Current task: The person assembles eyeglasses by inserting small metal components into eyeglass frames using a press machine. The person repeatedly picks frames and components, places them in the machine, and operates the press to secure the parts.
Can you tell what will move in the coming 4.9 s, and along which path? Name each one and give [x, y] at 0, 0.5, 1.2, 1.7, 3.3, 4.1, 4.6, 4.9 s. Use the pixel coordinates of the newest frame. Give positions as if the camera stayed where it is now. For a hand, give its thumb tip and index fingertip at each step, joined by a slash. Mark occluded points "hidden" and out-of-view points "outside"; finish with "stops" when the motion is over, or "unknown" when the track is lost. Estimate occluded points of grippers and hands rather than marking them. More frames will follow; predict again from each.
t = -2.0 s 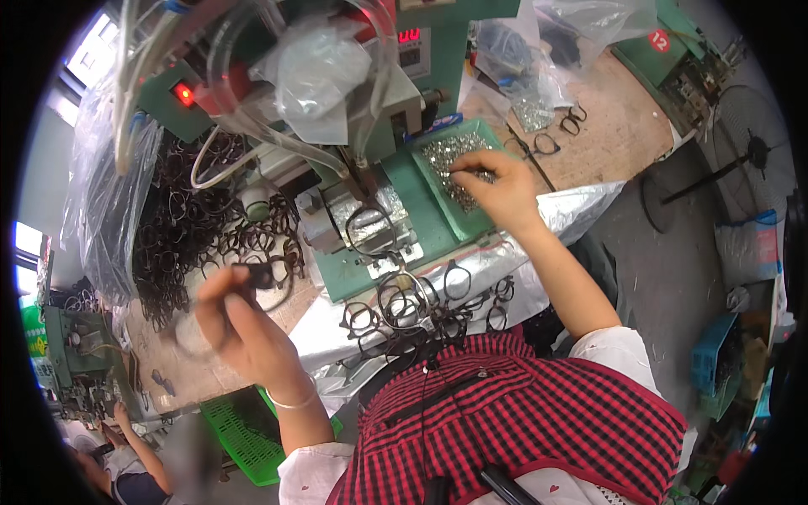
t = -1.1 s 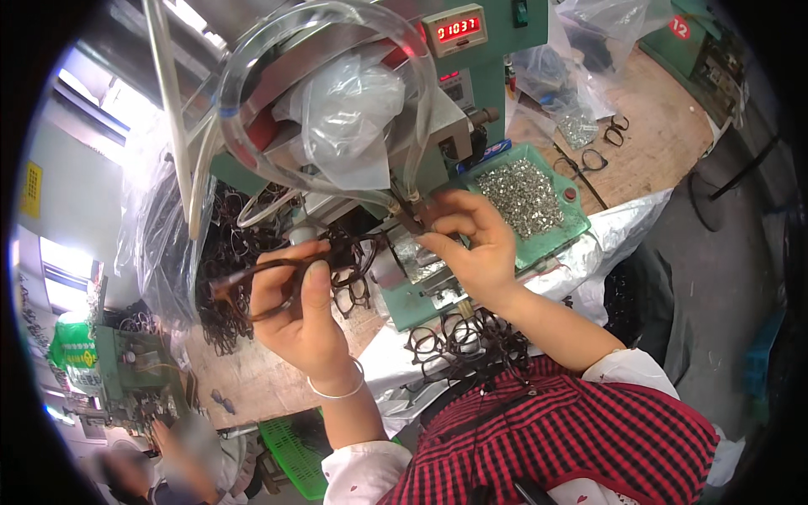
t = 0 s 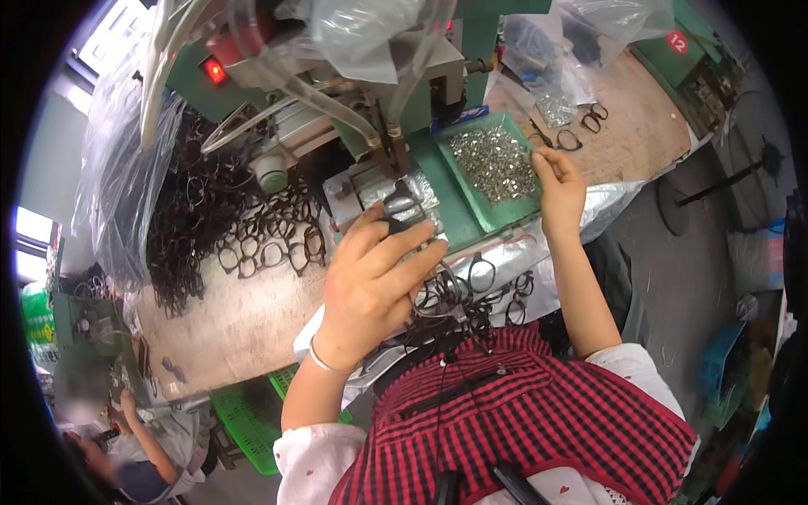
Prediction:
dark eyeglass frame: hidden hidden [275, 264] [277, 290] [404, 231] stops
left hand: [424, 269]/[439, 247] [241, 290]/[223, 281] [258, 249]/[261, 249] [277, 297]/[275, 284] [426, 272]/[435, 261] [247, 279]/[245, 269] [266, 254]/[254, 245] [233, 265]/[258, 251]
right hand: [535, 158]/[535, 149] [496, 170]/[496, 160] [531, 208]/[529, 199] [416, 186]/[426, 152] [478, 176]/[478, 162] [485, 142]/[484, 134] [438, 170]/[433, 148] [414, 181]/[420, 143]

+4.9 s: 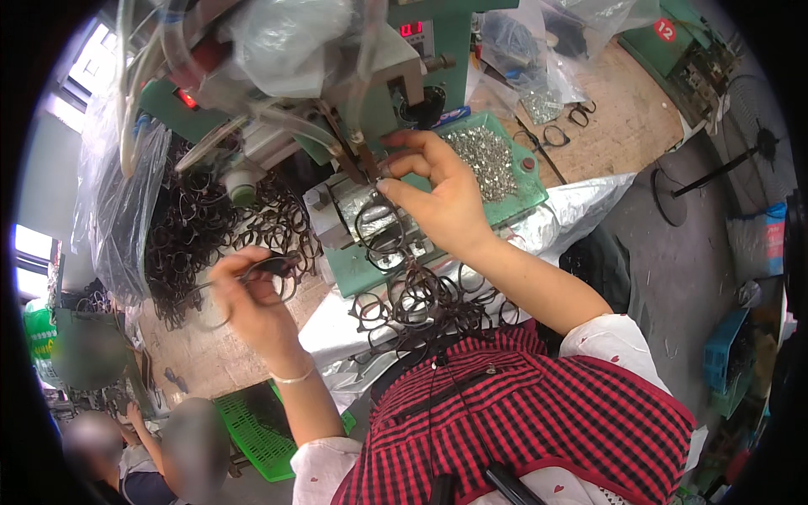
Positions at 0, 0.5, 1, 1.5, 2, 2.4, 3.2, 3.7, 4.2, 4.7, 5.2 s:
dark eyeglass frame: [246, 290] [383, 249] [382, 237] [382, 237] [382, 237] [382, 237] hidden hidden hidden hidden hidden
dark eyeglass frame: hidden hidden hidden hidden [255, 274] [285, 278] [383, 244] hidden hidden hidden [385, 228]
left hand: [218, 277]/[241, 262] [401, 234]/[419, 274] [396, 254]/[431, 282] [251, 258]/[249, 252] [243, 253]/[242, 252] [256, 268]/[277, 261] [395, 238]/[415, 272] [417, 246]/[429, 263] [289, 256]/[287, 236] [267, 248]/[272, 253] [242, 267]/[246, 255]
right hand: [386, 186]/[391, 147] [467, 167]/[465, 150] [468, 168]/[468, 158] [494, 162]/[494, 154] [505, 181]/[503, 172] [390, 183]/[394, 156] [479, 168]/[481, 148] [502, 141]/[500, 133] [474, 118]/[472, 110] [514, 154]/[510, 144] [382, 173]/[385, 132]

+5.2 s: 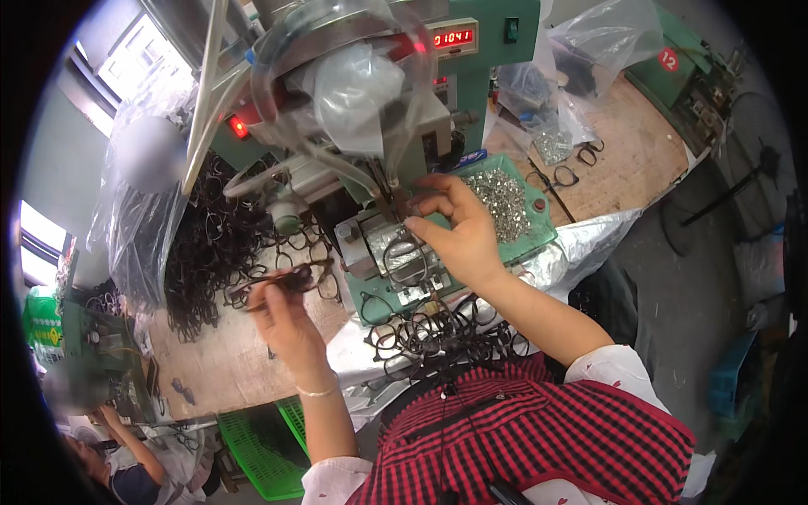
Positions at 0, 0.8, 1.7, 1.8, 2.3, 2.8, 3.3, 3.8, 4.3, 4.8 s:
dark eyeglass frame: [278, 284] [403, 266] [405, 269] [405, 269] [405, 269] hidden hidden hidden hidden hidden
dark eyeglass frame: hidden hidden hidden hidden [291, 289] [446, 376] [270, 231] [403, 262] [410, 269] [410, 269]
left hand: [266, 289]/[271, 278] [421, 304]/[432, 291] [290, 247]/[284, 242] [294, 266]/[291, 263] [283, 284]/[288, 280] [461, 411]/[466, 388] [271, 246]/[265, 221] [420, 303]/[431, 288] [367, 318]/[369, 297] [202, 272]/[213, 274]
right hand: [411, 223]/[417, 185] [492, 212]/[492, 204] [481, 202]/[481, 193] [508, 216]/[507, 206] [413, 224]/[418, 189] [397, 236]/[407, 187] [402, 231]/[415, 192] [486, 196]/[492, 159] [500, 204]/[503, 197] [491, 187]/[489, 178]

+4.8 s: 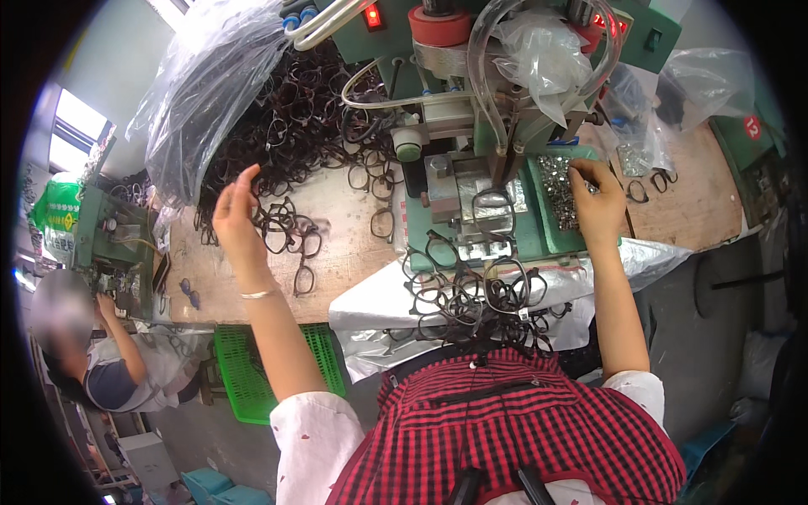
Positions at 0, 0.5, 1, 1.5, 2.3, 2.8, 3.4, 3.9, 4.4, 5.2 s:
dark eyeglass frame: hidden [303, 227] [306, 248] [278, 154] [489, 234] [488, 228] [488, 228] [488, 228] hidden hidden
dark eyeglass frame: hidden [346, 262] [388, 269] [445, 289] [524, 316] [491, 301] [453, 281] [487, 284] [478, 218] [467, 206]
left hand: [247, 178]/[259, 183] [304, 213]/[293, 184] [277, 220]/[319, 223] [336, 163]/[375, 169] [504, 224]/[505, 260] [507, 296]/[504, 284] [473, 272]/[451, 285] [517, 297]/[487, 282] [533, 326]/[503, 326] [329, 287]/[307, 269]
right hand: [575, 172]/[574, 163] [584, 216]/[585, 205] [502, 180]/[522, 141] [512, 206]/[518, 149] [576, 184]/[580, 181] [585, 173]/[587, 168] [575, 209]/[577, 200] [505, 182]/[520, 144] [526, 194]/[523, 167] [582, 184]/[581, 175]

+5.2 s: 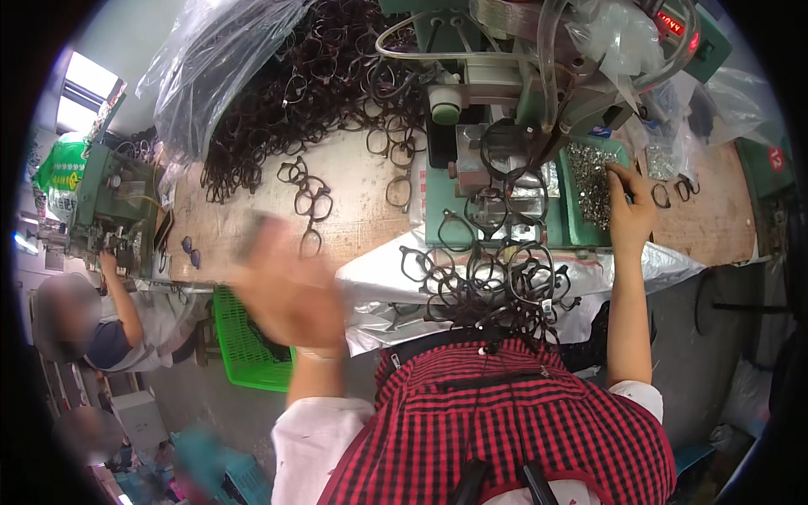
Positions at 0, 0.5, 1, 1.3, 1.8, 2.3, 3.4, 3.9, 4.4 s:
dark eyeglass frame: hidden [299, 185] [342, 177] [403, 195] [436, 226] [393, 89] [517, 204] stops
dark eyeglass frame: hidden hidden hidden hidden hidden hidden hidden [298, 179] [262, 177]
left hand: [334, 243]/[312, 222] [283, 166]/[277, 181] [322, 151]/[329, 155] [368, 232]/[381, 222] [414, 291]/[412, 244] [403, 96]/[397, 75] [301, 189]/[309, 163] [288, 185]/[292, 171] [265, 170]/[259, 173]
right hand: [612, 177]/[612, 168] [595, 174]/[596, 165] [551, 144]/[558, 121] [544, 156]/[569, 119] [522, 161]/[545, 122] [529, 159]/[558, 127] [614, 166]/[617, 163] [606, 175]/[607, 167] [549, 154]/[560, 131]

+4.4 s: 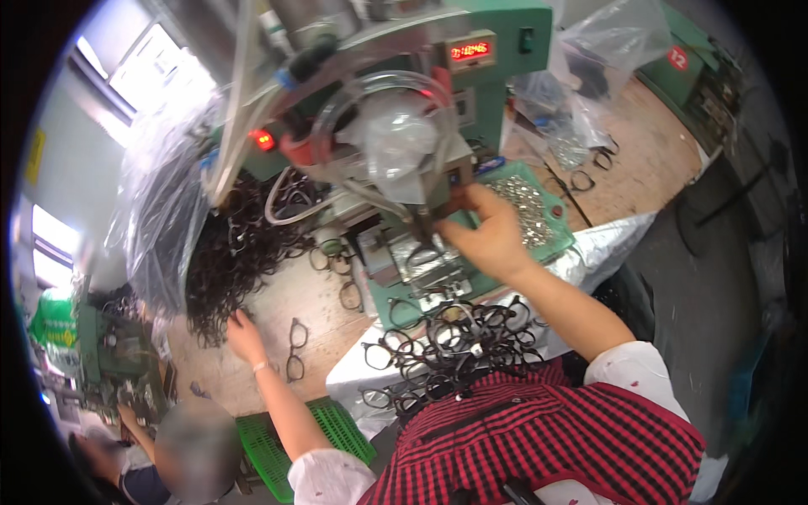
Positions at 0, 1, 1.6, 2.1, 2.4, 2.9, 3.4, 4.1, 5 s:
dark eyeglass frame: [241, 316] [328, 290] [452, 269] hidden hidden hidden [442, 287] hidden hidden
dark eyeglass frame: hidden hidden hidden hidden hidden hidden [331, 292] [443, 277] [447, 277]
left hand: [241, 309]/[237, 313] [362, 290]/[365, 270] [465, 316]/[478, 298] [319, 338]/[307, 333] [217, 303]/[219, 306] [264, 281]/[265, 282] [321, 295]/[322, 286] [448, 319]/[466, 299] [294, 310]/[308, 298]
right hand: [446, 224]/[447, 201] [445, 256]/[435, 202] [523, 224]/[519, 207] [525, 194]/[523, 188] [530, 185]/[529, 178] [510, 238]/[508, 229] [448, 242]/[457, 211] [503, 232]/[499, 214] [519, 209]/[521, 204]

